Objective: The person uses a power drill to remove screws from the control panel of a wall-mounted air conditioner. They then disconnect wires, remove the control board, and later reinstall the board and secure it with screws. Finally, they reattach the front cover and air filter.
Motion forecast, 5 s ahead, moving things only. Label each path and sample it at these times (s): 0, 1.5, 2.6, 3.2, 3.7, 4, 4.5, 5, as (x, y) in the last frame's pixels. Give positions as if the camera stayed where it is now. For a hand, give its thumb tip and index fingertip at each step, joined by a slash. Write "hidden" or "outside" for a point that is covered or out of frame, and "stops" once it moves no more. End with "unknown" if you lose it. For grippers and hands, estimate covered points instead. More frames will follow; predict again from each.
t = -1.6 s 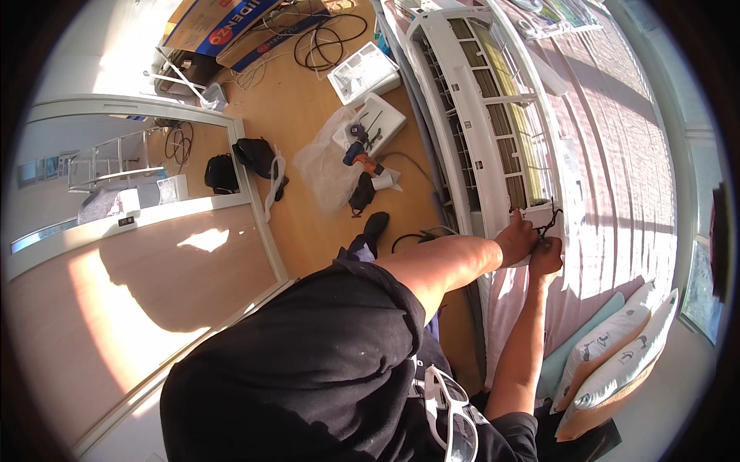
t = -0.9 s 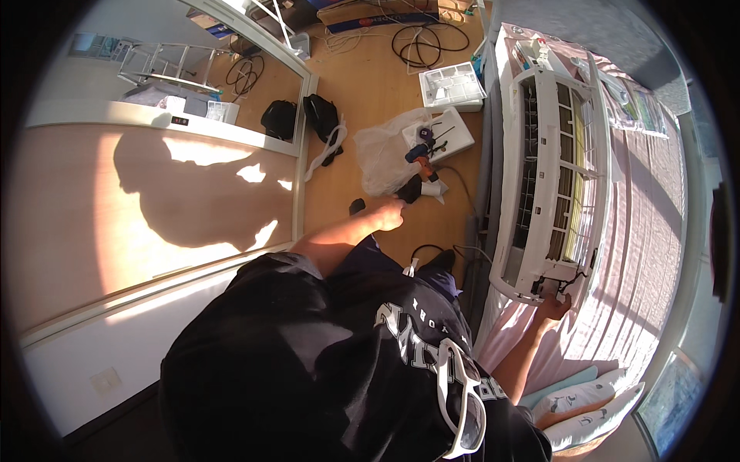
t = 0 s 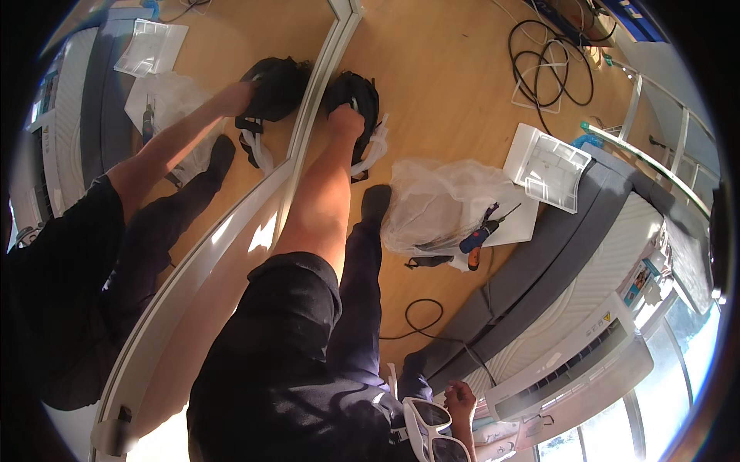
green tissue packet: hidden outside hidden hidden outside (347, 356) (358, 147) (353, 133)
white tissue: hidden outside hidden hidden hidden hidden (553, 411) hidden
left hand: (356, 113)/(352, 110) outside unknown

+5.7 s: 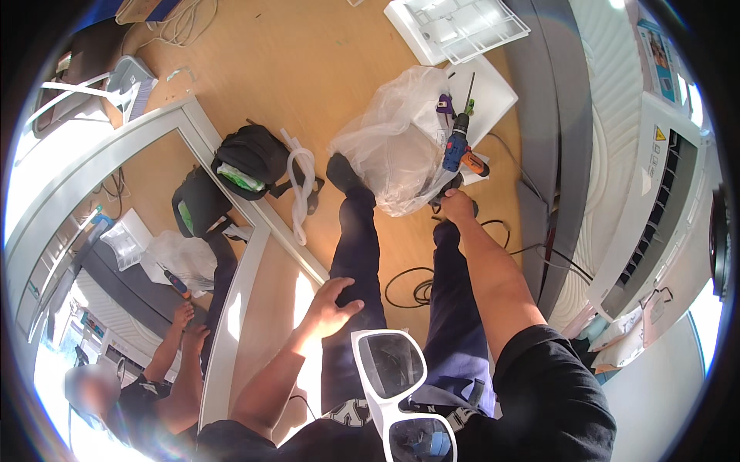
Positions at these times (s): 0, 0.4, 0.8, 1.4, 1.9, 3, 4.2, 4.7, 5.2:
blue and orange cordless drill: (459, 149) (453, 146) (497, 199) (492, 91) (483, 86) (504, 203) (481, 151) stops
small white terminal cover: hidden hidden hidden hidden hidden hidden (539, 268) (615, 321) (626, 295)
left hand: (361, 304)/(351, 283) (384, 312)/(378, 298) (400, 306)/(390, 292) (392, 297)/(381, 287) (385, 292)/(375, 284) (430, 46)/(412, 36) (524, 265)/(506, 268) (615, 319)/(605, 311) (627, 289)/(620, 278)
right hand: (442, 197)/(446, 195) (453, 163)/(459, 140) (478, 203)/(488, 184) (467, 99)/(464, 97) (462, 100)/(461, 97) (485, 216)/(500, 194) (519, 281)/(529, 264) (602, 332)/(609, 324) (619, 308)/(628, 307)

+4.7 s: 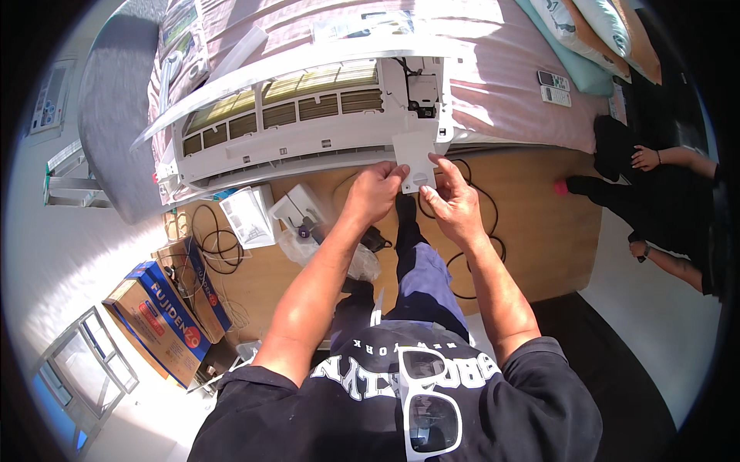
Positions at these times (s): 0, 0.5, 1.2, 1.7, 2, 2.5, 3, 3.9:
blue and orange cordless drill: (314, 234) (314, 234) (314, 234) (314, 234) (314, 234) (313, 238) (345, 303) (582, 231)
small white terminal cover: (414, 159) (419, 101) (413, 103) (406, 87) stops
left hand: (403, 167)/(399, 180) (410, 101)/(399, 114) (363, 173)/(369, 167) (343, 297)/(349, 294) (370, 312)/(374, 310) (359, 326)/(360, 322) (301, 282)/(305, 276) (407, 147)/(414, 152)
right hand: (422, 191)/(429, 162) (427, 124)/(424, 104) (431, 128)/(424, 113) (386, 226)/(381, 219) (357, 229)/(349, 219) (340, 236)/(325, 223) (387, 313)/(371, 288) (566, 259)/(560, 243)

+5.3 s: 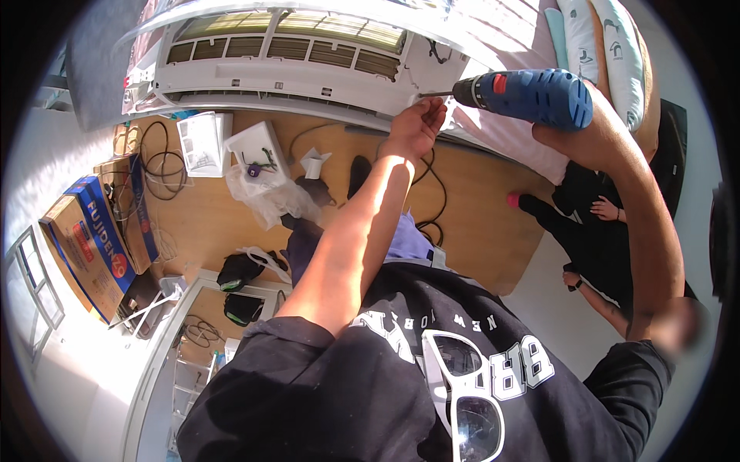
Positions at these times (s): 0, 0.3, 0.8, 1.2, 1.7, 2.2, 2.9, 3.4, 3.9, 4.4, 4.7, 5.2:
blue and orange cordless drill: (530, 96) (526, 88) (431, 167) (275, 191) (272, 168) stops
white mesh air filter: (203, 144) (203, 144) (203, 144) (203, 144) (203, 144) (203, 144) (203, 141) (196, 148) (176, 243) (165, 225) (194, 190) (191, 157)
white mesh air filter: hidden hidden hidden hidden (208, 139) (208, 139) (209, 138) (203, 146) (186, 241) (180, 221) (205, 190) (204, 169)
left hand: (422, 101)/(431, 99) (424, 98)/(433, 97) (296, 232)/(292, 234) (299, 258)/(287, 250) (277, 261)/(273, 258) (271, 265)/(266, 258) (269, 265)/(264, 258) (274, 259)/(272, 257) (198, 268)/(180, 258) (150, 234)/(161, 212) (138, 201)/(176, 177) (132, 178)/(172, 157)
right hand: (539, 124)/(536, 103) (542, 119)/(540, 99) (440, 196)/(432, 183) (295, 185)/(272, 176) (283, 164)/(276, 157) (216, 149)/(216, 141) (215, 125)/(211, 117) (219, 121)/(218, 116) (213, 192)/(213, 198) (240, 197)/(251, 168) (288, 160)/(301, 142) (303, 144)/(309, 141)

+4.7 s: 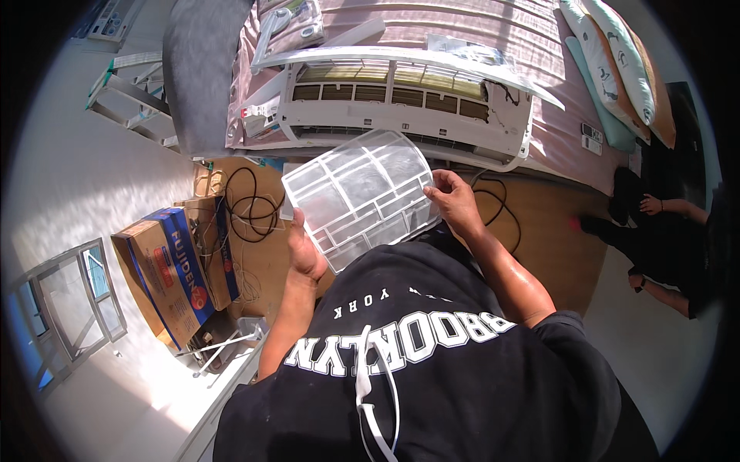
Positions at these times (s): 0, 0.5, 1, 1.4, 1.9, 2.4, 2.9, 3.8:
white mesh air filter: (362, 199) (365, 170) (404, 150) (436, 123) (438, 116) (434, 111) (438, 112) (440, 105)
white mesh air filter: (363, 204) (365, 185) (328, 192) (277, 236) (286, 263) (288, 265) (345, 193) (411, 181)
left hand: (291, 208)/(326, 195) (282, 189)/(319, 178) (280, 189)/(294, 186) (249, 248)/(252, 247) (261, 278)/(265, 279) (268, 288)/(269, 288) (310, 137)/(309, 147) (382, 120)/(381, 124)
right hand: (424, 187)/(430, 174) (439, 172)/(441, 171) (467, 157)/(459, 160) (486, 133)/(481, 134) (479, 113)/(495, 107) (416, 110)/(410, 87) (493, 110)/(495, 112) (487, 119)/(486, 132)

